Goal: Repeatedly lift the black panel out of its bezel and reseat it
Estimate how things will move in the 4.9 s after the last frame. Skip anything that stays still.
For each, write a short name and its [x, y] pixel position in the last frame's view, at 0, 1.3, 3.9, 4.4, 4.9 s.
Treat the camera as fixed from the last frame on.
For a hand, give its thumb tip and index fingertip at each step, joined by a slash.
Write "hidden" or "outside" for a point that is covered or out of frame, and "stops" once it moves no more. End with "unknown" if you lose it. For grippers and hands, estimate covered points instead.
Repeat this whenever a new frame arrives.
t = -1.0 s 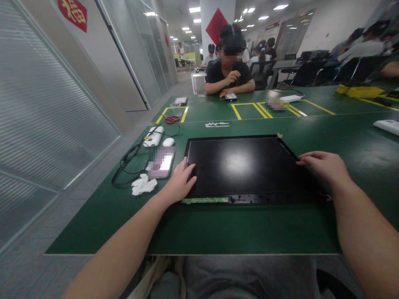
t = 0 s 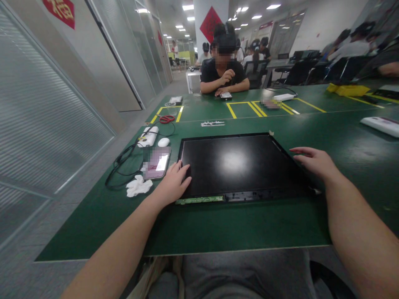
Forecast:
right hand: [292, 156]/[289, 152] [290, 163]/[280, 156] [289, 161]/[280, 155] [289, 161]/[280, 155] [290, 160]/[283, 156]

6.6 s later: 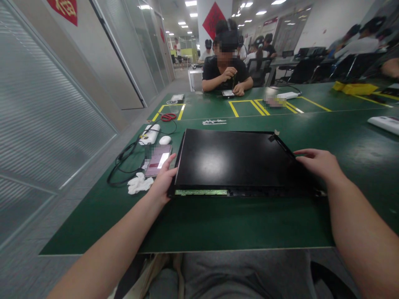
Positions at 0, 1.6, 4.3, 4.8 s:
left hand: [186, 167]/[175, 155] [189, 167]/[188, 155] [197, 184]/[202, 184] [205, 202]/[207, 195]

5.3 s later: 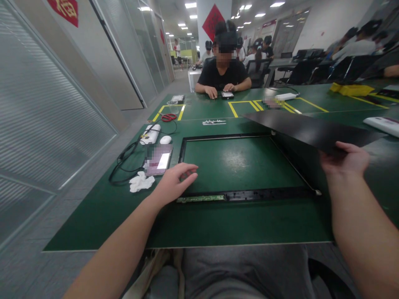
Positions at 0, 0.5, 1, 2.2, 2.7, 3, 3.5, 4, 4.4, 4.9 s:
black flat display panel: [309, 130] [255, 143] [226, 152] [228, 156] [231, 157] [231, 157] [233, 158] stops
left hand: [197, 175]/[198, 170] [181, 160]/[189, 153] [173, 160]/[179, 148] [181, 165]/[180, 154] [184, 164]/[186, 156] [185, 164]/[186, 156] [187, 166]/[186, 156] stops
right hand: [335, 145]/[345, 140] [325, 143]/[323, 134] [296, 151]/[290, 145] [298, 145]/[296, 148] unknown

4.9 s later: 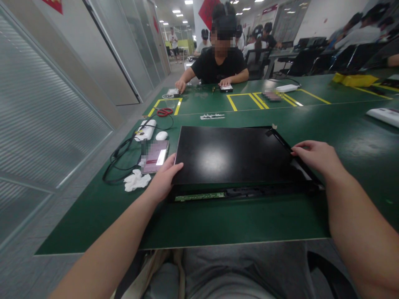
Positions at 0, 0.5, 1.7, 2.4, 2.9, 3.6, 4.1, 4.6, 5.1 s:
left hand: [186, 164]/[186, 154] [186, 165]/[187, 153] [186, 165]/[187, 153] [186, 166]/[187, 154] [186, 167]/[186, 156] [188, 171]/[183, 164] [188, 175]/[183, 170] [186, 174]/[182, 168] [186, 174]/[181, 166]

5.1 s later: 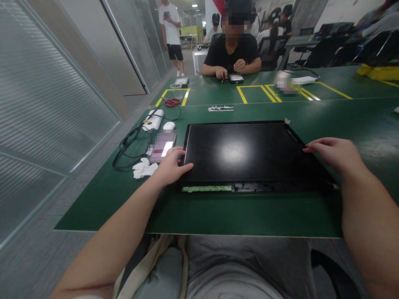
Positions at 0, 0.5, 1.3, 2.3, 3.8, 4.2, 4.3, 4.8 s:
left hand: [193, 165]/[187, 157] [192, 166]/[187, 157] [191, 167]/[190, 153] [198, 168]/[196, 153] [184, 162]/[187, 144] [185, 161]/[183, 134] [184, 155]/[171, 132] [186, 152]/[179, 138]

